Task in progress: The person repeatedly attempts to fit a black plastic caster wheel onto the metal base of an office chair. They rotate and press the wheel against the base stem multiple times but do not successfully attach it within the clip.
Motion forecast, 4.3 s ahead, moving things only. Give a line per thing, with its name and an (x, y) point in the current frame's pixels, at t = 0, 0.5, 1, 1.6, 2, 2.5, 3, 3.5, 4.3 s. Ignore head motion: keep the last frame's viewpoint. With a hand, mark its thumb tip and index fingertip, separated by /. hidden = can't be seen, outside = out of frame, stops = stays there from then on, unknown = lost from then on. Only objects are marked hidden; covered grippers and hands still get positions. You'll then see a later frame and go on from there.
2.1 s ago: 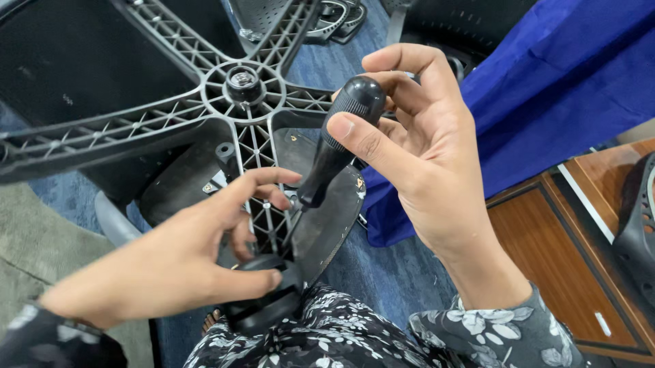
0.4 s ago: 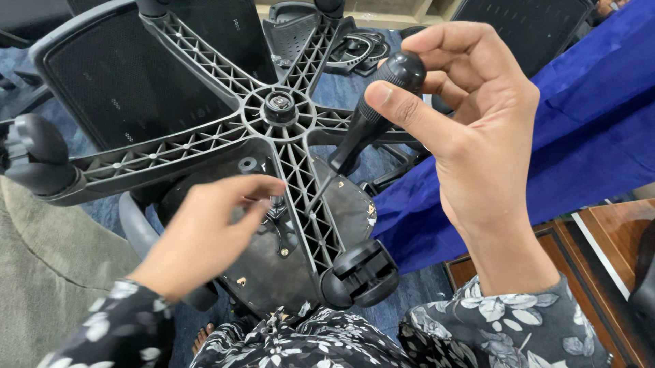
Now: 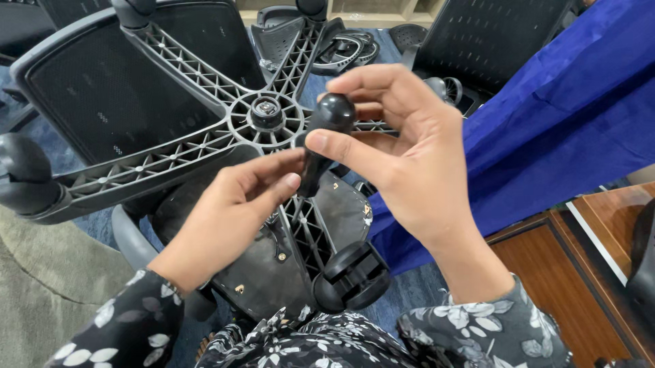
black-handled screwdriver: (318, 162) (313, 166) (309, 159) (315, 157) (318, 153) (307, 153) (310, 163) (313, 163) (298, 170)
left hand: (294, 183)/(306, 157) (315, 193)/(305, 185) (310, 193)/(305, 176) (313, 192)/(310, 167) (306, 183)/(311, 142) (312, 190)/(305, 173) (318, 197)/(316, 178) (317, 203)/(316, 175) (318, 201)/(300, 187)
right hand: (317, 137)/(333, 86) (309, 141)/(318, 91) (306, 136)/(307, 80) (303, 123)/(304, 81) (348, 105)/(330, 80) (323, 106)/(319, 71) (314, 134)/(317, 96) (318, 134)/(321, 100) (295, 139)/(303, 111)

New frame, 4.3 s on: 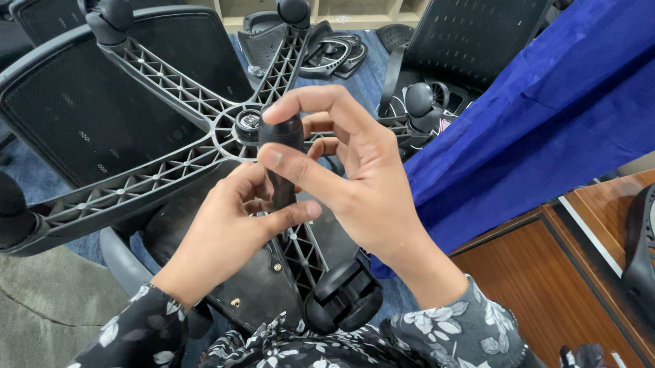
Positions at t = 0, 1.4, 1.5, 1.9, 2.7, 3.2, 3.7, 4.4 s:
black-handled screwdriver: (283, 184) (286, 177) (282, 172) (292, 174) (296, 170) (299, 172) (297, 167) (303, 165)
left hand: (306, 212)/(288, 198) (312, 206)/(306, 186) (307, 194)/(309, 173) (298, 198)/(299, 188) (307, 201)/(285, 187) (307, 205)/(295, 191) (294, 199)/(298, 165) (303, 198)/(311, 170)
right hand: (274, 156)/(281, 128) (281, 138)/(272, 118) (293, 137)/(267, 115) (286, 140)/(288, 109) (296, 134)/(297, 120) (302, 133)/(298, 115) (329, 130)/(296, 92) (329, 116)/(301, 91)

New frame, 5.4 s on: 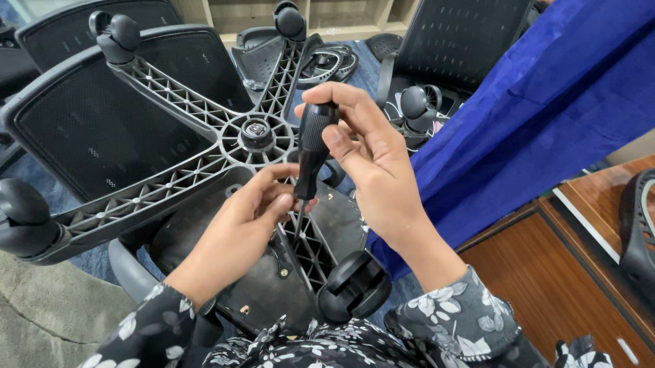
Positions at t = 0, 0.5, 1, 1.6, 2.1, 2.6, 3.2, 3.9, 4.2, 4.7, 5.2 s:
black-handled screwdriver: (309, 169) (316, 168) (305, 163) (323, 161) (315, 153) (308, 161) (303, 158) (294, 162) (295, 157) (302, 168) (300, 178)
left hand: (290, 198)/(304, 177) (311, 206)/(305, 190) (302, 182)/(317, 174) (328, 182)/(323, 160) (322, 181)/(320, 162) (305, 175)/(322, 160) (317, 188)/(303, 174) (318, 198)/(306, 173) (300, 193)/(319, 171) (303, 203)/(305, 169) (309, 217)/(299, 187)
right hand: (326, 134)/(313, 100) (310, 131)/(329, 99) (332, 117)/(314, 89) (348, 105)/(337, 75) (320, 103)/(311, 84) (330, 88)/(303, 87) (316, 98)/(298, 82) (275, 112)/(280, 90) (307, 109)/(295, 87) (316, 124)/(303, 98) (294, 139)/(305, 102)

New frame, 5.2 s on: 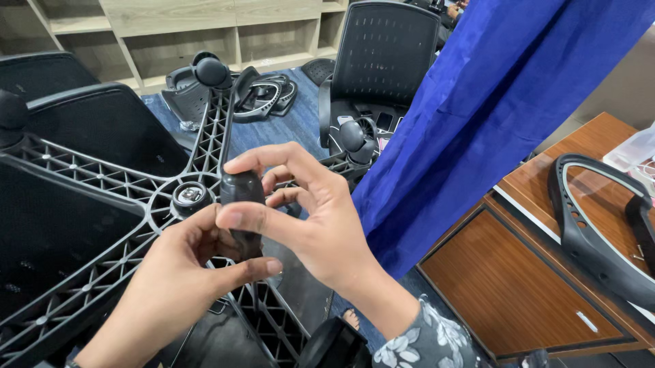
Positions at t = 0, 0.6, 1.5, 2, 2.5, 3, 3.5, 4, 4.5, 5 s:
black-handled screwdriver: (249, 241) (251, 224) (259, 229) (263, 231) (262, 228) (265, 228) (266, 229) (260, 233) (260, 231) (271, 231)
left hand: (268, 274)/(253, 242) (266, 254)/(267, 218) (284, 262)/(266, 242) (280, 258)/(281, 234) (271, 243)/(288, 214) (279, 250)/(292, 218) (284, 248)/(292, 224) (282, 258)/(261, 243) (266, 248)/(285, 219) (276, 252)/(281, 225)
right hand: (230, 215)/(236, 172) (267, 188)/(241, 160) (241, 190)/(229, 170) (252, 195)/(257, 163) (285, 179)/(263, 164) (282, 187)/(250, 161) (261, 185)/(259, 155) (238, 206)/(259, 169) (269, 186)/(242, 158) (273, 183)/(264, 162)

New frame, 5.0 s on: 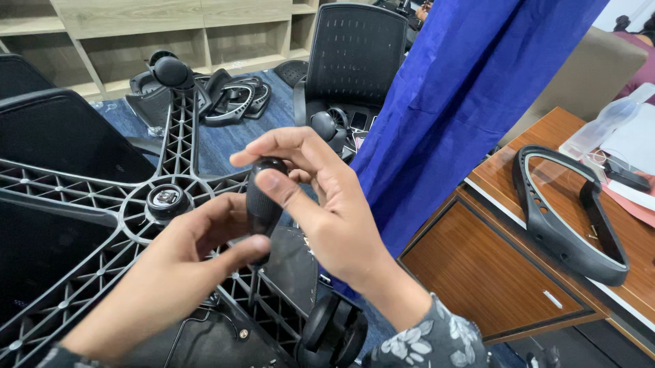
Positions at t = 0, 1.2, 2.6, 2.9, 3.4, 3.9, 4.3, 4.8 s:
black-handled screwdriver: (262, 225) (257, 234) (256, 228) (250, 227) (261, 231) (248, 218) (250, 224) (262, 229)
left hand: (267, 247)/(270, 222) (268, 257)/(252, 231) (262, 243)/(269, 218) (257, 249)/(257, 221) (267, 260)/(260, 211) (262, 241)/(265, 213) (251, 228)/(254, 206) (283, 250)/(259, 237)
right hand: (264, 175)/(255, 156) (235, 212)/(238, 174) (242, 199)/(260, 162) (261, 188)/(248, 152) (246, 192)/(268, 185) (263, 163)/(240, 153) (253, 172)/(239, 147) (264, 176)/(250, 156)

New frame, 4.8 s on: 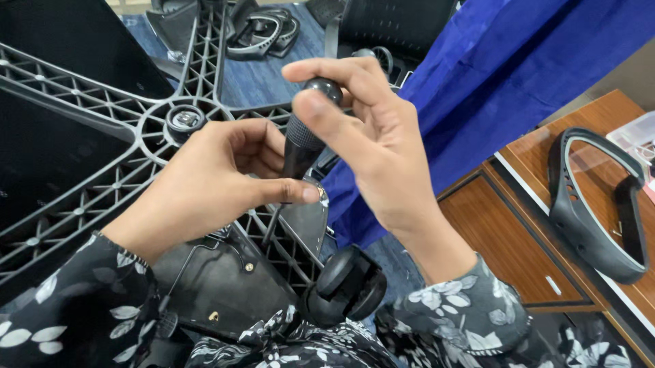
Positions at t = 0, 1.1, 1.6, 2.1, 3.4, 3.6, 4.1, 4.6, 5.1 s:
black-handled screwdriver: (297, 164) (284, 152) (280, 143) (283, 142) (276, 156) (278, 145) (264, 151) (272, 150) (273, 143)
left hand: (314, 190)/(288, 173) (293, 195)/(295, 161) (289, 179)/(294, 164) (292, 172)/(304, 141) (297, 190)/(275, 178) (283, 167)/(297, 135) (285, 187)/(268, 160) (272, 175)/(281, 157) (277, 160)/(292, 140)
right hand: (312, 100)/(296, 75) (300, 107)/(294, 63) (308, 94)/(286, 58) (311, 101)/(310, 48) (269, 111)/(272, 64) (289, 91)/(280, 49) (267, 105)/(276, 73) (264, 120)/(273, 60) (271, 88)/(263, 41)

